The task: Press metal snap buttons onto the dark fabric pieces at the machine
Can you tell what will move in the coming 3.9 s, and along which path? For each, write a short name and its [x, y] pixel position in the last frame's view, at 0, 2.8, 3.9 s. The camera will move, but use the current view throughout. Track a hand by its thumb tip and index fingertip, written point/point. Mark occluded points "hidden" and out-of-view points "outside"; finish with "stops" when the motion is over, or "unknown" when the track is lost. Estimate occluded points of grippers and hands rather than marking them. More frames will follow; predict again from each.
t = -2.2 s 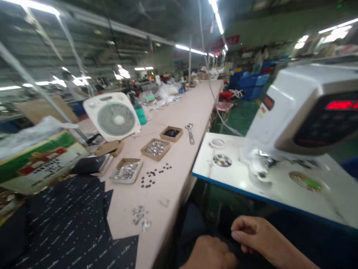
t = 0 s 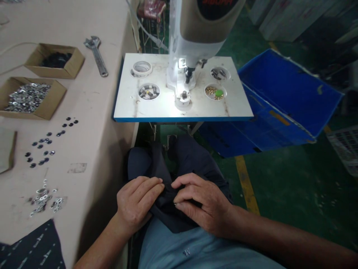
dark printed fabric piece: [171, 205] [170, 185] [174, 188]
left hand: [157, 197]/[163, 188] [165, 184]/[166, 187] [165, 206]/[168, 194]

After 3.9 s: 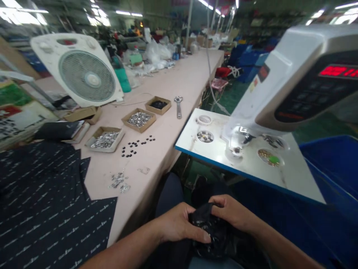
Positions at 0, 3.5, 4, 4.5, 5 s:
dark printed fabric piece: [215, 233] hidden hidden [244, 223] [253, 206]
right hand: [206, 210]/[207, 213] [250, 142]/[250, 144] [248, 145]/[249, 146] [235, 193]/[222, 181] [250, 186]/[248, 187]

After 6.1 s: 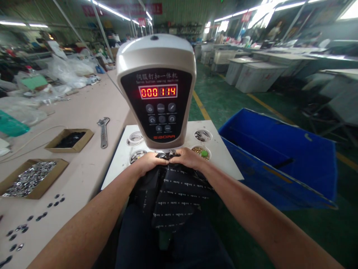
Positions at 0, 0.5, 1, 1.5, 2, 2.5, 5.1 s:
right hand: [170, 161]/[171, 161] [170, 157]/[171, 161] [169, 159]/[170, 160] [171, 158]/[170, 159] [174, 157]/[173, 156] [174, 157]/[172, 156] outside

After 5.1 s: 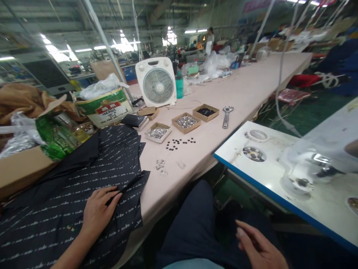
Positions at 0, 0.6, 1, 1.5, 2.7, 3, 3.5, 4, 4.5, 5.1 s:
dark printed fabric piece: [92, 198] [133, 219] [194, 231] [212, 209] [233, 213] [234, 215] [258, 253] [251, 247] [242, 245] [225, 233]
left hand: [119, 197]/[118, 194] [159, 219]/[166, 207] [200, 199]/[198, 157] [222, 154]/[208, 161] [222, 192]/[232, 194] [220, 189]/[227, 191] [239, 209]/[234, 200] [238, 200]/[236, 194] [229, 207]/[227, 196] [212, 208]/[206, 208]
right hand: [232, 229]/[228, 222] [167, 222]/[163, 213] [210, 214]/[203, 206] [232, 200]/[228, 195] [253, 219]/[246, 203] [256, 202]/[251, 201] [244, 196]/[239, 193] [244, 207]/[239, 198] [235, 199]/[233, 196] [220, 196]/[214, 189]

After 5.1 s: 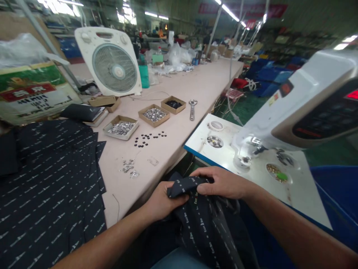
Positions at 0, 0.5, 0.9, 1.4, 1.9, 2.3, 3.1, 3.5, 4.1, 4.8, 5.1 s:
dark printed fabric piece: [201, 220] [193, 227] [199, 219] [198, 220] [196, 225] [203, 259] [198, 254] [197, 252] [192, 239] [194, 229] [194, 229]
black snap button cap: hidden hidden [145, 141] [150, 142] [188, 192] [201, 233] [199, 230] hidden hidden hidden hidden
left hand: [188, 199]/[183, 200] [184, 233]/[184, 224] [188, 233]/[186, 221] [184, 234]/[184, 221] [182, 217]/[186, 215] [191, 237]/[199, 233] [189, 235]/[196, 233] [190, 229]/[195, 230] [187, 229]/[192, 228] [193, 234]/[186, 230] [193, 234]/[189, 232]
right hand: [195, 187]/[188, 180] [144, 165]/[144, 166] [146, 143]/[145, 144] [151, 144]/[150, 146] [188, 193]/[187, 190] [203, 238]/[202, 236] [203, 233]/[194, 215] [204, 236]/[193, 217] [196, 255]/[189, 211] [194, 223]/[184, 208] [195, 224]/[184, 208]

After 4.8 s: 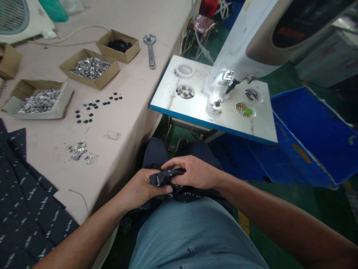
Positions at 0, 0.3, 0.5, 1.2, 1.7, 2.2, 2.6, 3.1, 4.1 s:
dark printed fabric piece: [173, 185] [174, 186] [173, 187] [180, 183] [178, 186] stops
silver snap button part: hidden hidden hidden hidden hidden [90, 154] [89, 154] [94, 157] [114, 156]
left hand: [172, 190]/[167, 189] [172, 191]/[170, 189] [173, 191]/[170, 190] [171, 191]/[164, 190] [173, 201]/[173, 197] [172, 198]/[167, 195] [173, 198]/[170, 194] [173, 198]/[170, 194] [174, 199]/[176, 191]
right hand: [172, 181]/[161, 171] [172, 182]/[161, 171] [174, 184]/[161, 174] [171, 157]/[163, 152] [89, 155]/[91, 157] [94, 152]/[93, 155] [93, 154]/[93, 155] [96, 157]/[102, 158] [118, 154]/[118, 157]

